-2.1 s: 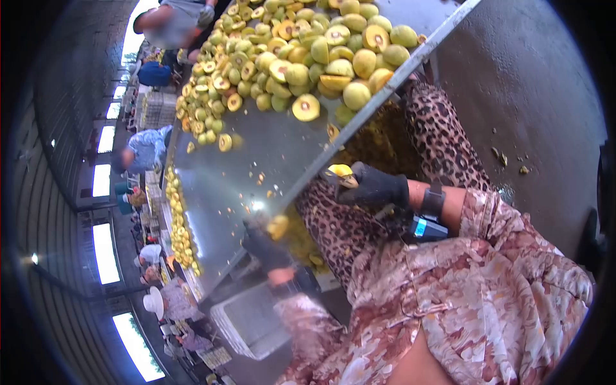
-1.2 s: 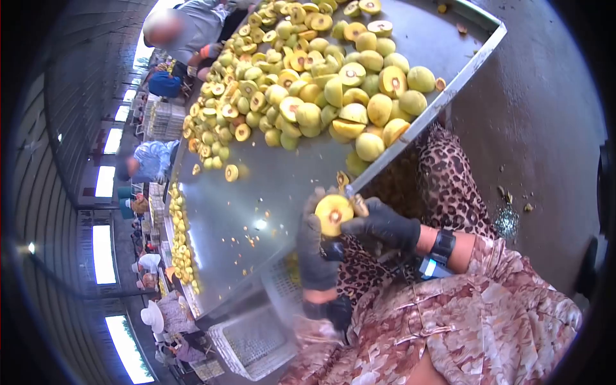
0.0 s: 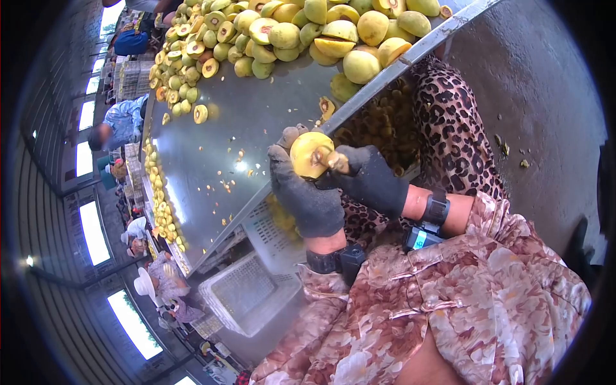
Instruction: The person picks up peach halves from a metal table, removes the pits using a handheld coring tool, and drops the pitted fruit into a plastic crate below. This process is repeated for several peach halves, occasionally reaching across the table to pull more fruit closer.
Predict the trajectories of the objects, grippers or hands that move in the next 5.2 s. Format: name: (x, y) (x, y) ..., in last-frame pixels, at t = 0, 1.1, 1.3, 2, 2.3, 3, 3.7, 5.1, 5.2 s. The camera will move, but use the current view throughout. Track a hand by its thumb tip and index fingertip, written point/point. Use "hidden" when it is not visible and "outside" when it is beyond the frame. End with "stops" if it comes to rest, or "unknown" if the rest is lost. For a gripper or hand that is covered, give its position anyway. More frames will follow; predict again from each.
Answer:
wooden-handled coring tool: (335, 160) (338, 183) (335, 182) (332, 206) (353, 148) (379, 119) (359, 127) (344, 206) (348, 191)
yellow peach half: (311, 154) (340, 187) (342, 193) (326, 201) hidden hidden hidden hidden hidden
golden peach half: (333, 47) (333, 47) (333, 47) (333, 47) (333, 47) (333, 47) (326, 146) (308, 191) (266, 207)
left hand: (268, 155)/(291, 132) (286, 153)/(310, 146) (275, 160)/(312, 143) (266, 171)/(302, 162) (234, 182)/(242, 170) (284, 65)/(295, 71) (305, 144)/(308, 116) (259, 186)/(299, 172) (229, 206)/(255, 188)
right hand: (323, 172)/(323, 168) (330, 209)/(313, 191) (326, 205)/(305, 179) (336, 221)/(318, 207) (339, 177)/(344, 185) (350, 139)/(349, 145) (341, 150)/(333, 151) (350, 229)/(337, 224) (351, 215)/(355, 209)

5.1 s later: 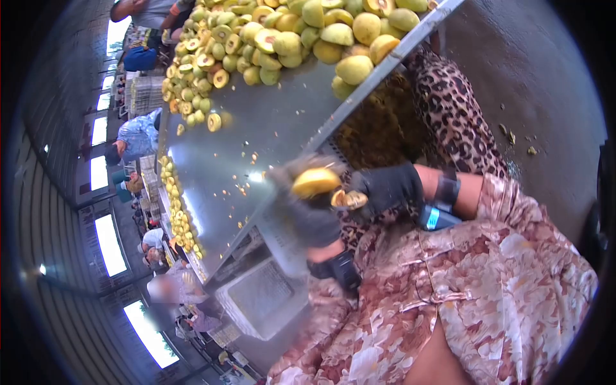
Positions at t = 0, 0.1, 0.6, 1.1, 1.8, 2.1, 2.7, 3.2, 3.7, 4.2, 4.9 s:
wooden-handled coring tool: (353, 200) (357, 185) (359, 166) (349, 163) (344, 158) (352, 153) (351, 151) (349, 186) (354, 147) (358, 145) (339, 155)
golden peach half: (316, 183) (278, 203) hidden hidden hidden hidden hidden hidden hidden hidden hidden
yellow peach half: hidden hidden (246, 77) (283, 140) (323, 145) (332, 144) (333, 136) (338, 172) hidden hidden hidden
greenish peach half: (343, 87) (343, 87) (343, 87) (343, 87) (343, 87) (343, 87) (343, 87) (343, 87) (343, 87) (309, 84) (305, 146)
left hand: (269, 180)/(307, 166) (242, 203)/(267, 186) (264, 89)/(256, 72) (254, 141)/(271, 123) (298, 153)/(308, 128) (291, 143)/(320, 121) (291, 135)/(324, 119) (294, 155)/(335, 161) (258, 179)/(262, 171) (322, 92)/(306, 76) (287, 154)/(296, 131)
right hand: (360, 223)/(347, 218) (360, 209)/(365, 204) (352, 173)/(362, 175) (341, 176)/(348, 175) (330, 172)/(333, 170) (336, 171)/(337, 161) (337, 164)/(338, 163) (337, 201)/(316, 178) (348, 170)/(351, 172) (351, 171)/(355, 173) (339, 171)/(336, 165)

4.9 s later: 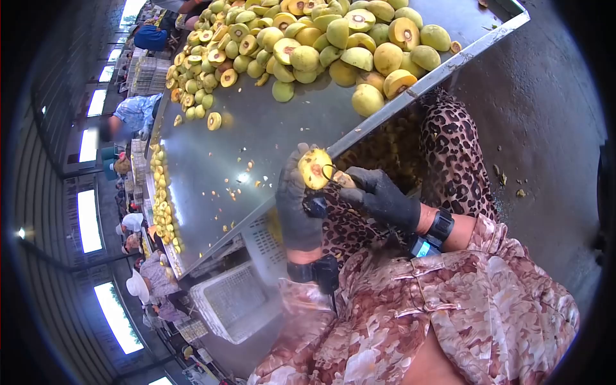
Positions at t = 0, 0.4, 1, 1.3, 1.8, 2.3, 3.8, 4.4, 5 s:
wooden-handled coring tool: (341, 178) (334, 171) (349, 180) (339, 208) hidden hidden (347, 181) (354, 187) (360, 198)
greenish peach half: (315, 168) (318, 161) (336, 164) (304, 203) hidden hidden hidden hidden hidden
yellow peach half: (368, 99) (368, 99) (368, 99) (368, 99) hidden hidden (328, 179) (336, 186) (359, 215)
left hand: (294, 171)/(303, 149) (289, 163)/(306, 141) (308, 147)/(337, 149) (260, 191)/(297, 188) (380, 123)/(369, 99) (335, 110)/(319, 98) (294, 159)/(332, 157) (311, 158)/(339, 161) (312, 168)/(357, 177)
right hand: (339, 194)/(337, 187) (332, 181)/(338, 181) (343, 189)/(334, 184) (347, 228)/(335, 211) (359, 185)/(357, 178) (368, 176)/(368, 175) (347, 193)/(354, 184) (349, 198)/(352, 196) (364, 214)/(343, 206)

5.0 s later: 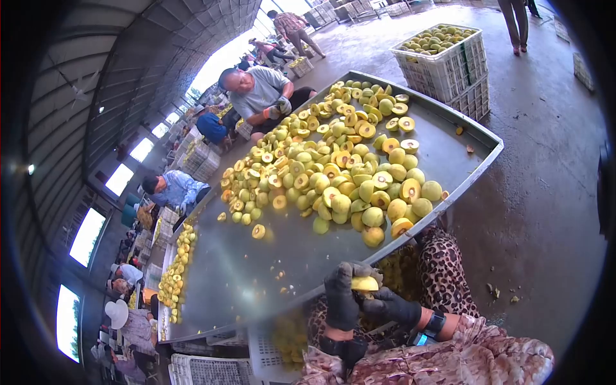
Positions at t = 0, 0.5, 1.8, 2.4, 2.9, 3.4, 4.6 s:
wooden-handled coring tool: (365, 296) (364, 289) (376, 271) (369, 273) (373, 278) (373, 285) (366, 285)
yellow-green peach half: (372, 217) (372, 217) (355, 269) (359, 267) (369, 267) (371, 270) hidden
left hand: (342, 265)/(365, 277) (269, 293)/(271, 288) (341, 262)/(353, 257) (348, 266)/(354, 252) (360, 260)/(371, 253) (360, 252)/(374, 258) (326, 260)/(328, 250)
right hand: (366, 306)/(352, 302) (359, 301)/(359, 306) (370, 278)/(376, 279) (363, 279)/(366, 282) (366, 286)/(367, 286) (367, 294)/(363, 296) (362, 288)/(364, 301)

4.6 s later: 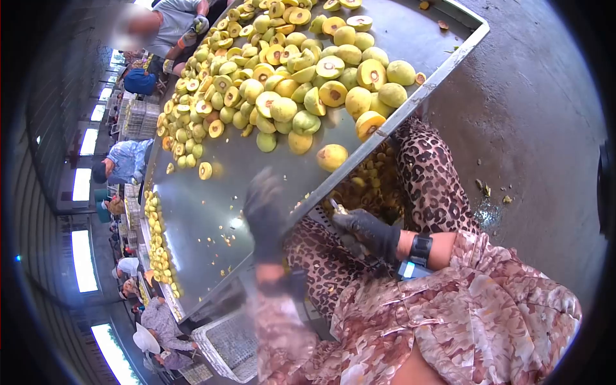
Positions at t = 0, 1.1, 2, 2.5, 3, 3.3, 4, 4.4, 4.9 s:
wooden-handled coring tool: (340, 210) (338, 209) (350, 207) (337, 223) (334, 227) (336, 217) (339, 198) (344, 197) (346, 189)
blushed yellow peach half: (332, 157) (323, 205) (340, 199) (350, 225) (346, 218) (342, 223) hidden hidden hidden
yellow peach half: (300, 141) (300, 141) (300, 141) (300, 141) (300, 141) (300, 141) (300, 141) (289, 160) (337, 229)
left hand: (279, 191)/(278, 177) (305, 207)/(311, 185) (309, 198)/(334, 186) (417, 178)/(409, 166) (403, 185)/(393, 178) (335, 209)/(340, 207) (240, 222)/(240, 220) (295, 171)/(282, 149) (322, 221)/(320, 206)
right hand: (335, 215)/(342, 231) (334, 223)/(333, 217) (345, 220)/(343, 208) (327, 237)/(323, 239) (327, 239)/(319, 241) (344, 253)/(324, 244) (334, 210)/(342, 223) (340, 208)/(347, 221) (334, 206)/(332, 199)

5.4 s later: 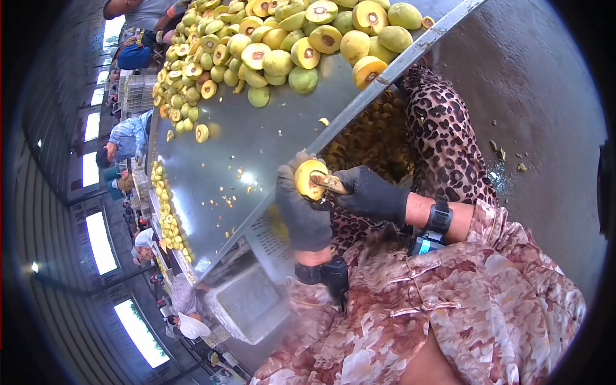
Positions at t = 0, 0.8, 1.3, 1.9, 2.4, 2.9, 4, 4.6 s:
wooden-handled coring tool: (331, 183) (347, 175) (350, 194) (352, 201) (346, 159) (330, 184) (338, 202) (332, 197)
yellow peach half: (312, 179) (335, 179) (358, 201) (255, 234) hidden hidden hidden hidden
green-skinned peach half: (258, 96) (258, 96) (258, 96) (258, 96) (259, 93) (283, 173) (313, 194) hidden
left hand: (283, 172)/(304, 157) (302, 171)/(332, 153) (349, 193)/(353, 180) (237, 225)/(251, 217) (266, 95)/(250, 85) (263, 177)/(275, 152) (297, 184)/(317, 178) (228, 215)/(230, 209)
right hand: (330, 199)/(328, 190) (327, 194)/(324, 177) (339, 216)/(320, 207) (364, 194)/(368, 192) (342, 183)/(344, 182) (327, 200)/(328, 196) (323, 219)/(307, 193) (329, 230)/(333, 233)

